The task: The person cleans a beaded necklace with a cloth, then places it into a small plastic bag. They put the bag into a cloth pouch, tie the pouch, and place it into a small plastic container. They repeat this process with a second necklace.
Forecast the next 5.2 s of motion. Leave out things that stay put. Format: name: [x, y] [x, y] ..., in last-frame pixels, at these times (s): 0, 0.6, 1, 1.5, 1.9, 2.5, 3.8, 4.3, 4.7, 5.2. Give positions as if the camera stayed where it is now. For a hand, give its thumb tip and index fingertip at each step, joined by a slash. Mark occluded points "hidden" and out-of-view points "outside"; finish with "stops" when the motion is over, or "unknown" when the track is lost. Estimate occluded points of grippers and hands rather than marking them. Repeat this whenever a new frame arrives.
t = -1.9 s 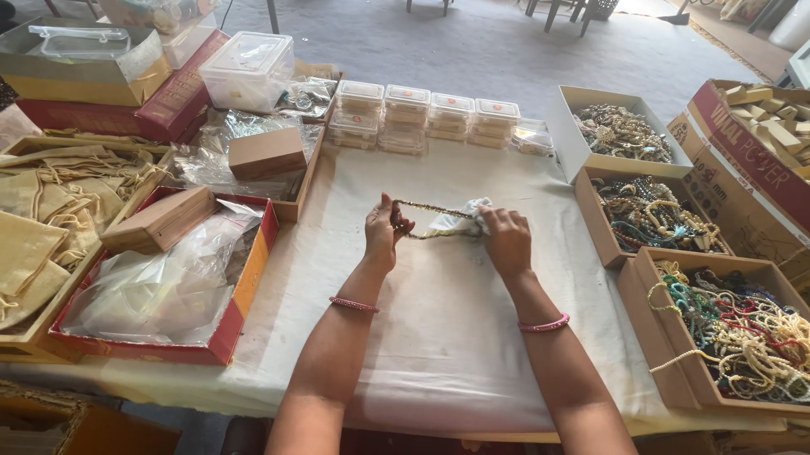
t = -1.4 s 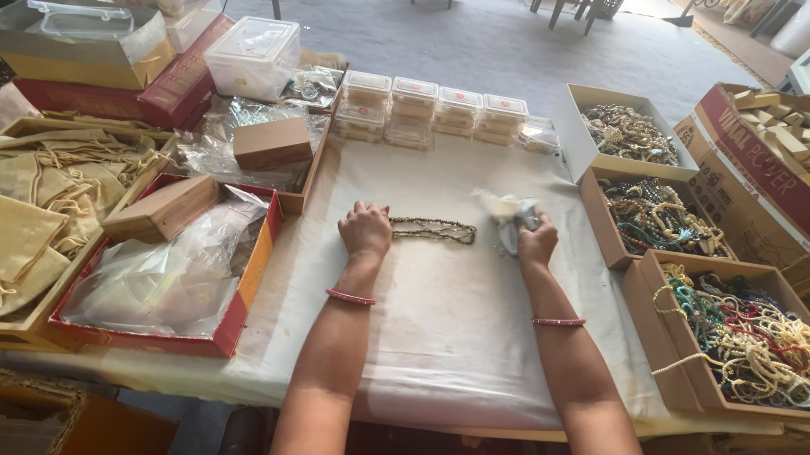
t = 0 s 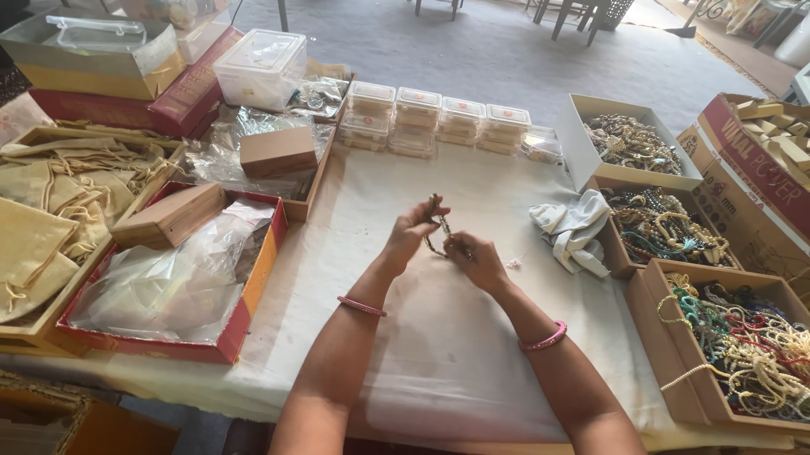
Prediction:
dark brown beaded necklace: [438, 229] [441, 228] [449, 235] [440, 215] [443, 241] [444, 234] [444, 246] [442, 253] stops
light green beaded necklace: [437, 243] [444, 249] [451, 252] hidden hidden hidden hidden hidden hidden hidden
left hand: [434, 223]/[444, 203] [436, 207]/[448, 201] [452, 237]/[448, 233] [439, 234]/[445, 213] [443, 240]/[446, 239] [441, 234]/[440, 229] [381, 207]/[371, 203] [205, 268]/[178, 268] [260, 231]/[252, 217] [269, 222]/[267, 214]
right hand: [450, 248]/[448, 242] [455, 234]/[445, 236] [460, 233]/[461, 226] [446, 244]/[443, 232] [453, 242]/[452, 217] [454, 239]/[452, 222] [452, 227]/[435, 240] [447, 233]/[435, 248] stops

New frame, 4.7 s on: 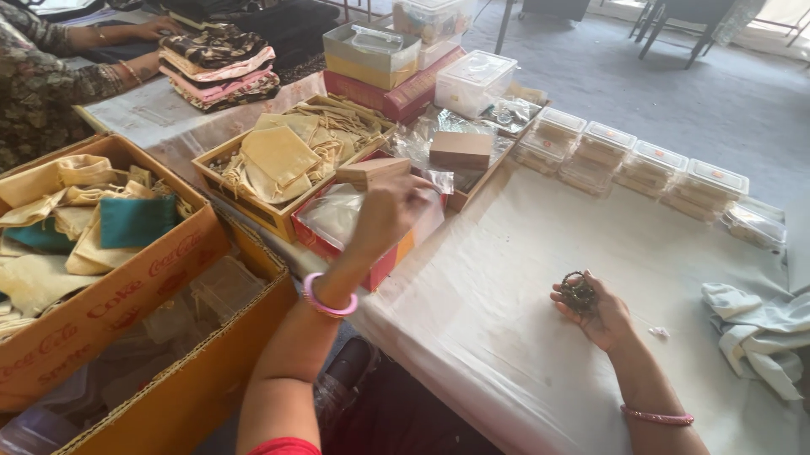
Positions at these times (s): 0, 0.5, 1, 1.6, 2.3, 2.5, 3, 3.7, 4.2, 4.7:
dark brown beaded necklace: [578, 293] [580, 291] [579, 294] [577, 294] [577, 297] [574, 298] [576, 300] [584, 307] stops
small clear plastic bag: hidden hidden hidden [378, 222] [392, 197] [419, 205] [569, 279] [568, 286] [572, 295] [570, 294]
left hand: [429, 200]/[428, 187] [438, 196]/[439, 189] [386, 248]/[383, 248] [368, 235]/[362, 223] [395, 211]/[381, 185] [410, 202]/[413, 191] [572, 278]/[574, 269] [580, 317]/[601, 270] [580, 328]/[589, 277] [578, 330]/[592, 276]
right hand: [591, 274]/[571, 282] [593, 273]/[572, 282] [591, 275]/[572, 283] [589, 275]/[573, 283] [586, 278]/[570, 286] [584, 279]/[568, 286] [588, 287]/[578, 282] [590, 284]/[583, 284] [585, 293]/[580, 289] [585, 298]/[578, 288]

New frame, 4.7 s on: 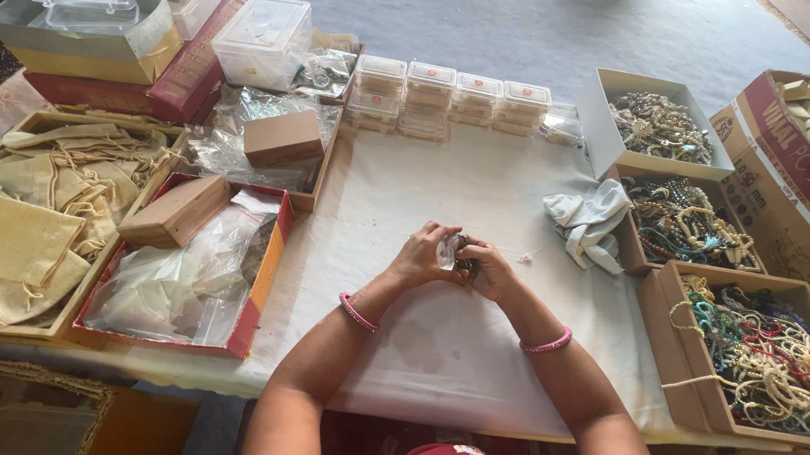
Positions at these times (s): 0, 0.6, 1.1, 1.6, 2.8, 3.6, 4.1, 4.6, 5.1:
dark brown beaded necklace: [464, 259] [467, 263] [469, 233] [528, 249] [444, 236] [474, 251] [460, 234] [452, 234] [412, 210]
light green beaded necklace: hidden hidden hidden [522, 254] [491, 261] [538, 283] [508, 268] [514, 266] [501, 253]
small clear plastic bag: [447, 253] [452, 255] [457, 247] [458, 246] [431, 225] [440, 232] [409, 217] [405, 209] [376, 208]
left hand: [465, 284]/[459, 227] [468, 286]/[467, 229] [469, 260]/[457, 229] [470, 261]/[467, 235] [452, 233]/[445, 213] [461, 240]/[452, 222] [431, 215]/[420, 208] [428, 209]/[416, 199] [392, 195]/[371, 178]
right hand: [460, 250]/[451, 243] [455, 245]/[453, 246] [465, 234]/[469, 233] [521, 231]/[519, 226] [521, 262]/[518, 254] [560, 281]/[565, 268] [537, 234]/[532, 232] [531, 245]/[530, 242] [519, 264]/[517, 261]

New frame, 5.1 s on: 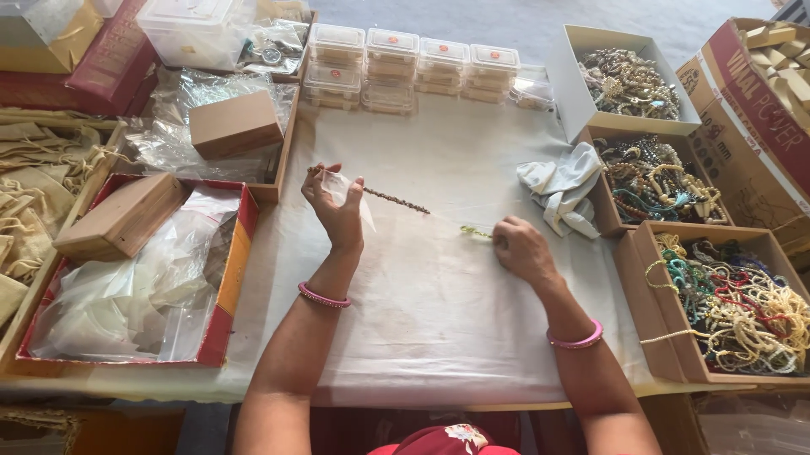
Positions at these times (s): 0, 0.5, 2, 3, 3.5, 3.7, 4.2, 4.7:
dark brown beaded necklace: [382, 196] [399, 212] [407, 216] [432, 281] [433, 221] [426, 221] [410, 222] [419, 218]
light green beaded necklace: [477, 234] [483, 235] [516, 248] stops
small clear plastic bag: [344, 196] [356, 199] [395, 204] [391, 208] [428, 226] [426, 225] [414, 223] [419, 223]
left hand: [360, 182]/[335, 165] [365, 185]/[351, 174] [416, 203]/[400, 182] [409, 207]/[388, 186] [441, 238]/[438, 209] [441, 237]/[434, 214] [441, 228]/[435, 207] [439, 230]/[427, 196]
right hand: [496, 241]/[494, 239] [486, 227]/[490, 222] [431, 232]/[440, 198] [445, 278]/[424, 267] [445, 213]/[436, 211] [436, 217]/[427, 221] [416, 228]/[415, 221] [414, 207]/[418, 202]

